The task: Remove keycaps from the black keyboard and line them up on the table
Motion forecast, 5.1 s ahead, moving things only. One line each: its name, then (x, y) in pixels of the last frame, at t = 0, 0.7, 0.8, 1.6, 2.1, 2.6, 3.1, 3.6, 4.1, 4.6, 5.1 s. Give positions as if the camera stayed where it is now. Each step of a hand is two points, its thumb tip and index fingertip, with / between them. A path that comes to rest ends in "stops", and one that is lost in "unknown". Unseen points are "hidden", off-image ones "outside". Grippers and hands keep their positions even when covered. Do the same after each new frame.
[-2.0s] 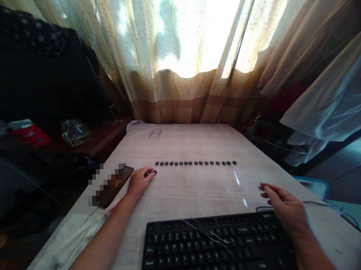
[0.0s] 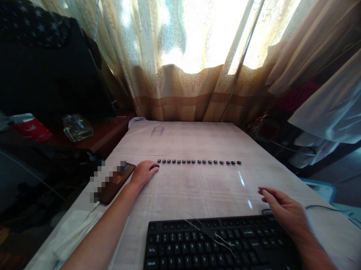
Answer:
wire keycap puller with black handle: (208, 232) (208, 232) (208, 232) (216, 227) (215, 228) (213, 215) (180, 206) (169, 212) (162, 222) (170, 219) (172, 218)
left hand: (157, 168)/(159, 167) (157, 168)/(158, 165) (156, 168)/(158, 165) (146, 214)/(150, 213) (147, 216)/(150, 216) (147, 217)/(150, 217) (149, 220)/(152, 217) (149, 221)/(151, 220) (150, 225)/(153, 224) (152, 226)/(156, 222) (152, 226)/(155, 222)
right hand: (262, 192)/(259, 190) (263, 192)/(259, 190) (263, 192)/(260, 190) (218, 237)/(215, 226) (219, 244)/(213, 237) (204, 240)/(202, 228) (167, 223)/(168, 215) (159, 228)/(157, 230) (156, 235)/(155, 237) (154, 235)/(157, 240) (156, 229)/(158, 237)

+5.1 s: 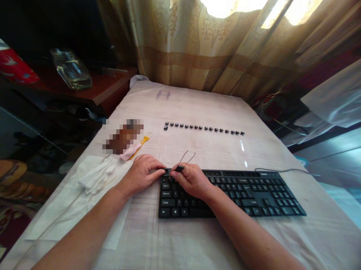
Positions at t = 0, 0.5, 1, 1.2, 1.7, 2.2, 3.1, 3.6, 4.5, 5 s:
wire keycap puller with black handle: (179, 169) (189, 149) (183, 156) (183, 156) (183, 156) (197, 153) (224, 161) (211, 156) hidden hidden
black keycap: (171, 178) (174, 162) (170, 168) (170, 169) (168, 169) (164, 164) (175, 137) (176, 137) (172, 128) (171, 129)
left hand: (164, 172)/(166, 170) (166, 171)/(166, 160) (170, 173)/(170, 166) (170, 173)/(171, 167) (167, 174)/(169, 168) (165, 168)/(167, 162) (173, 139)/(175, 137) (162, 142)/(165, 141) (160, 139)/(164, 138) (160, 139)/(164, 138)
right hand: (172, 172)/(172, 178) (179, 151)/(177, 158) (173, 159)/(170, 167) (174, 159)/(171, 166) (174, 159)/(171, 165) (187, 155)/(183, 160) (215, 160)/(210, 166) (221, 157)/(217, 159) (173, 130)/(171, 130) (172, 131)/(171, 128)

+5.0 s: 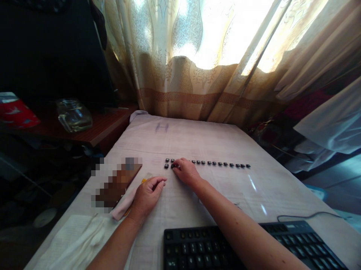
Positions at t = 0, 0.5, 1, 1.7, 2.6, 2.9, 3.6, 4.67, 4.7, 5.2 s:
wire keycap puller with black handle: hidden hidden hidden hidden (219, 203) (224, 205) (264, 224) outside outside (204, 226)
left hand: (162, 182)/(166, 180) (162, 182)/(167, 180) (162, 183)/(166, 181) (162, 183)/(166, 181) (164, 183)/(165, 179) (164, 183)/(166, 179) (177, 213)/(174, 202) outside/(200, 268) (192, 265)/(192, 257) (172, 216)/(174, 213)
right hand: (174, 168)/(172, 164) (174, 168)/(173, 163) (167, 167)/(167, 165) (172, 161)/(172, 161) (215, 202)/(214, 201) (220, 203)/(220, 203) (264, 212)/(260, 218) outside outside/(229, 267) (195, 242)/(194, 242)

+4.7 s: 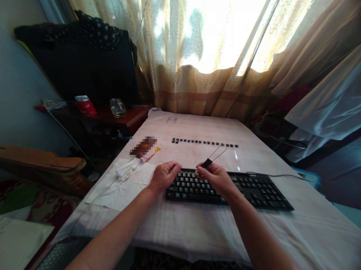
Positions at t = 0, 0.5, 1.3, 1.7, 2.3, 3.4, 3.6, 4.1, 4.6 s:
wire keycap puller with black handle: (206, 164) (189, 159) (183, 166) (181, 171) (182, 166) (189, 160) (191, 157) stops
left hand: (179, 166)/(181, 170) (173, 157)/(174, 160) (172, 163)/(174, 162) (173, 165)/(175, 163) (173, 166)/(176, 164) (173, 166)/(176, 166) (173, 166)/(176, 166) (182, 172)/(180, 166) (180, 169)/(182, 167)
right hand: (196, 168)/(197, 169) (183, 165)/(183, 167) (178, 171)/(178, 173) (178, 174)/(177, 176) (178, 171)/(178, 175) (182, 165)/(181, 170) (185, 160)/(184, 166) stops

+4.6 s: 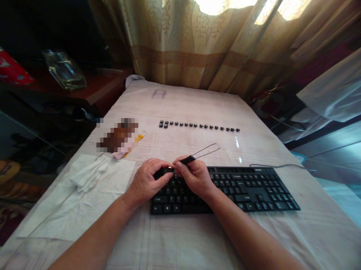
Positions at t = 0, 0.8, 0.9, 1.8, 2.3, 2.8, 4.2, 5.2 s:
wire keycap puller with black handle: (187, 160) (195, 175) (198, 179) stops
black keycap: (170, 170) (161, 162) (163, 162) (164, 164) (168, 136) (169, 127) stops
left hand: (170, 173)/(172, 168) (163, 164)/(162, 162) (164, 166)/(163, 163) (165, 168)/(166, 164) (153, 152)/(153, 149) (155, 155)/(155, 153) (156, 157)/(157, 155) (159, 159)/(160, 156)
right hand: (177, 164)/(173, 167) (193, 167)/(183, 165) (197, 171)/(187, 168) (167, 166)/(160, 162) (171, 139)/(167, 137) (171, 128)/(170, 126) (168, 130)/(165, 131) (195, 154)/(188, 154)

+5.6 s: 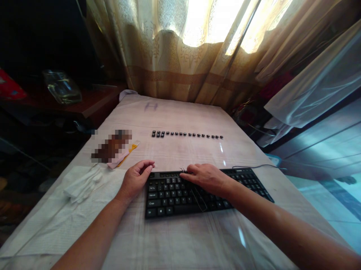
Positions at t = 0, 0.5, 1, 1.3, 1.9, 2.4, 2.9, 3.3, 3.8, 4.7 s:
wire keycap puller with black handle: (192, 186) (191, 182) (194, 168) (182, 163) (174, 167) (171, 170) (173, 168) (177, 170) (183, 180) (192, 175)
left hand: (153, 166)/(154, 164) (153, 167)/(154, 164) (152, 168)/(154, 165) (155, 172)/(157, 169) (162, 178)/(165, 178) (164, 177)/(167, 175) (167, 177)/(168, 177) (151, 167)/(152, 167) (156, 172)/(159, 170) (172, 183)/(172, 176)
right hand: (192, 178)/(181, 176) (189, 177)/(185, 176) (192, 170)/(189, 170) (176, 175)/(176, 171) (171, 176)/(170, 176) (170, 178)/(171, 180) (169, 177)/(165, 174) (166, 176)/(169, 178) (170, 178)/(172, 183) (176, 172)/(179, 178)

